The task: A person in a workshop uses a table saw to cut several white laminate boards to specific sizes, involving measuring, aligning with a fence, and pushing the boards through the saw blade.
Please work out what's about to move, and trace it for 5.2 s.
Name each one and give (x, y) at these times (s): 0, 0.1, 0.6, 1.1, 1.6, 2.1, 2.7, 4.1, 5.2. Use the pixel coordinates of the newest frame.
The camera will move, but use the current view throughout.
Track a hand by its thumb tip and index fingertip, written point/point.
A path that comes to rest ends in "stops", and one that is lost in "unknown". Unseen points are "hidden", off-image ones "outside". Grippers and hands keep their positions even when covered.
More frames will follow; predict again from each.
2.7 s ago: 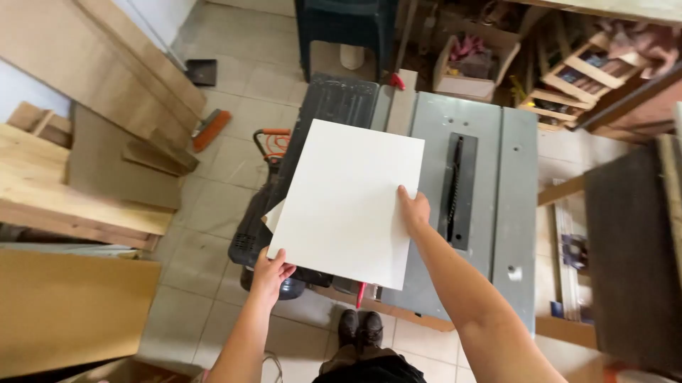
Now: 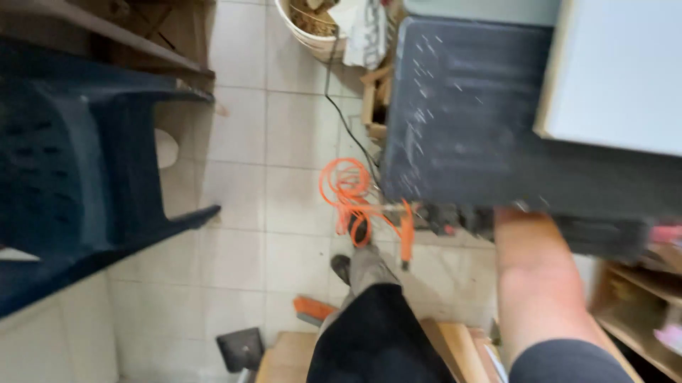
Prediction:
black power cord with plug: hidden hidden hidden (331, 143) (198, 186) (250, 190) outside (258, 34) (241, 8)
right hand: (506, 151)/(510, 150) (507, 137)/(508, 139) (492, 71)/(489, 82) (347, 132)/(336, 136) (243, 99)/(217, 120) (312, 143)/(331, 179) outside (255, 25)/(253, 37) outside/(242, 15)

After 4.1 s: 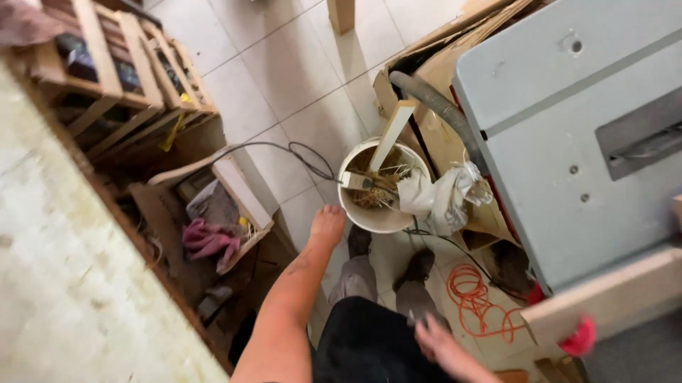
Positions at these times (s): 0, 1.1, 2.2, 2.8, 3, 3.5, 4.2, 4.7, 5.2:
black power cord with plug: (418, 322) (390, 305) (392, 325) (393, 328) (393, 326) (395, 328) (392, 332) (396, 337) (395, 341)
white power strip: (356, 181) (371, 277) (399, 295) (403, 296) (405, 298) (406, 302) (403, 306) (406, 306) (415, 322)
left hand: (337, 229)/(341, 215) (367, 307)/(351, 285) (382, 334)/(375, 306) (376, 330)/(377, 305) (377, 330)/(379, 306) (382, 335)/(380, 309) (378, 341)/(378, 313) (390, 348)/(380, 326) (392, 333)/(399, 310)
right hand: (415, 322)/(411, 321) (386, 310)/(388, 303) (403, 326)/(396, 350) (403, 326)/(390, 343) (401, 323)/(398, 348) (405, 323)/(401, 348) (400, 328)/(403, 356) (404, 329)/(409, 353) (401, 337)/(407, 360)

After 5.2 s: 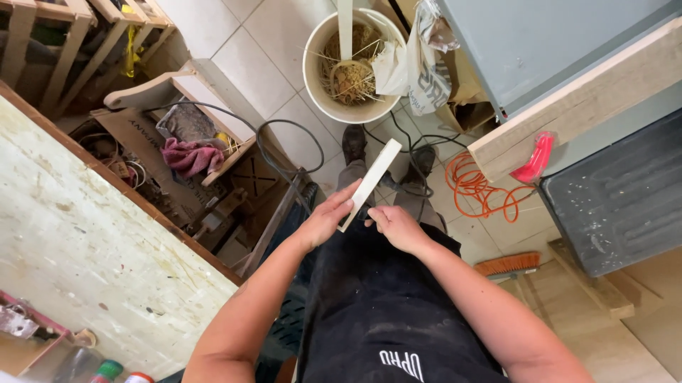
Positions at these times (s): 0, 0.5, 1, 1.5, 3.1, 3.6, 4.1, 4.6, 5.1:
black power cord with plug: (363, 213) (361, 213) (367, 177) (361, 148) hidden hidden hidden hidden hidden
white power strip: (370, 184) (368, 180) (363, 158) (351, 133) (506, 238) hidden hidden hidden hidden
left hand: (353, 201)/(362, 181) (357, 202)/(358, 178) (356, 184)/(355, 161) (335, 160)/(339, 146) (609, 257)/(600, 247) outside outside outside outside
right hand: (368, 208)/(377, 229) (366, 207)/(368, 225) (417, 221)/(418, 225) (462, 291)/(462, 294) unknown

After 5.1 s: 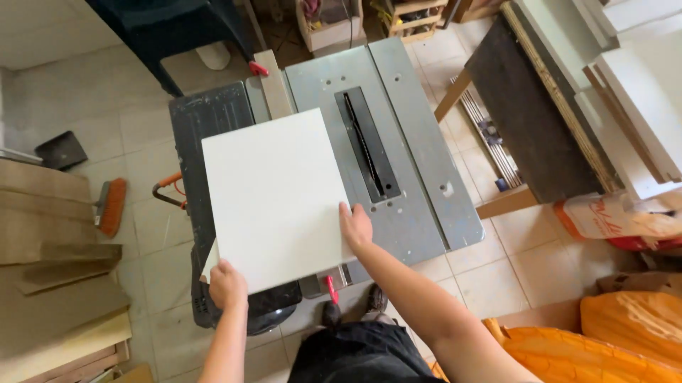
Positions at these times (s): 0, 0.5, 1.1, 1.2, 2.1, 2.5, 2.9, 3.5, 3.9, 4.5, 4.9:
white laminate board: (279, 198) (469, 265) (477, 251) (475, 252) (510, 264) (509, 268) (504, 268) (491, 275) (470, 274) (427, 274) (414, 262)
left hand: (219, 259)/(225, 268) (381, 315)/(377, 318) (407, 294)/(410, 301) (388, 296)/(398, 304) (341, 274)/(343, 267) (336, 274)/(343, 267) (341, 283)/(351, 278) (346, 309)/(364, 317) (418, 341)/(419, 327) outside/(414, 345) (405, 364)/(421, 337)
right hand: (340, 202)/(347, 215) (537, 309)/(532, 334) (549, 286)/(540, 305) (548, 285)/(539, 304) (567, 295)/(558, 309) (568, 300)/(561, 310) (562, 300)/(557, 310) (551, 304)/(542, 318) (540, 302)/(533, 316) (499, 290)/(500, 303) (482, 279)/(485, 290)

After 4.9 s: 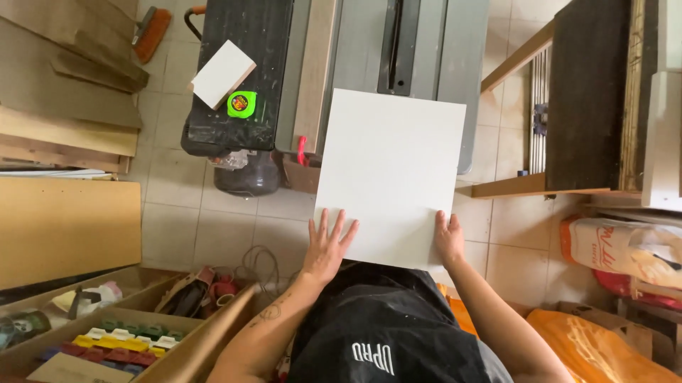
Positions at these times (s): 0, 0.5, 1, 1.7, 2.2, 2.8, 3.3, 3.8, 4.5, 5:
white laminate board: (390, 176) (384, 164) (384, 145) (384, 131) (387, 119) (390, 102) (392, 86) (394, 70) (397, 43) (399, 24)
left hand: (335, 243)/(358, 224) (328, 237)/(350, 208) (327, 219)/(350, 186) (329, 207)/(350, 171) (330, 193)/(351, 159) (334, 184)/(346, 145) (338, 170)/(347, 129) (340, 154)/(350, 113) (343, 130)/(353, 89) (345, 112)/(355, 71)
right hand: (442, 210)/(441, 224) (408, 260)/(411, 196) (409, 241)/(409, 175) (407, 225)/(411, 160) (408, 211)/(411, 148) (410, 196)/(413, 131) (411, 180)/(414, 116) (414, 163)/(417, 100) (417, 139)/(420, 75) (420, 121)/(421, 55)

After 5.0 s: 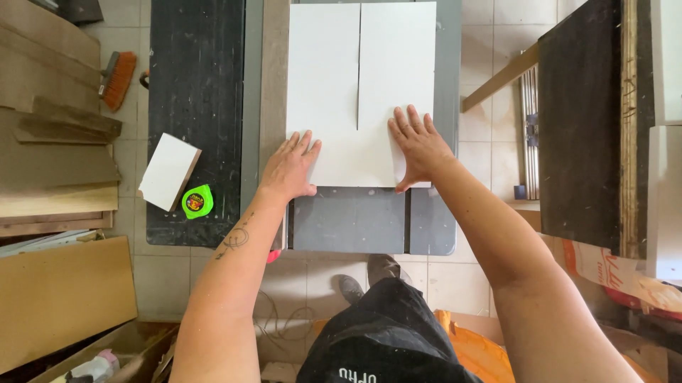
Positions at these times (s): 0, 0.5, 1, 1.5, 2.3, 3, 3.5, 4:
white laminate board: (360, 94) (360, 74) (360, 58) (398, 38) (420, 26) (472, 116) (509, 185) (451, 227)
narrow white laminate piece: hidden hidden hidden (323, 40) outside outside outside (209, 60)
left hand: (313, 191)/(318, 145) (313, 172)/(319, 125) (313, 156)/(319, 108) (314, 133)/(319, 86) (316, 60)/(319, 17) outside (47, 29)/(77, 34) (205, 136)/(207, 136)
right hand: (394, 195)/(389, 123) (395, 174)/(390, 102) (396, 158)/(390, 85) (399, 135)/(393, 62) (436, 77)/(469, 81) (495, 171)/(491, 174) (501, 263)/(502, 263) (456, 299)/(458, 292)

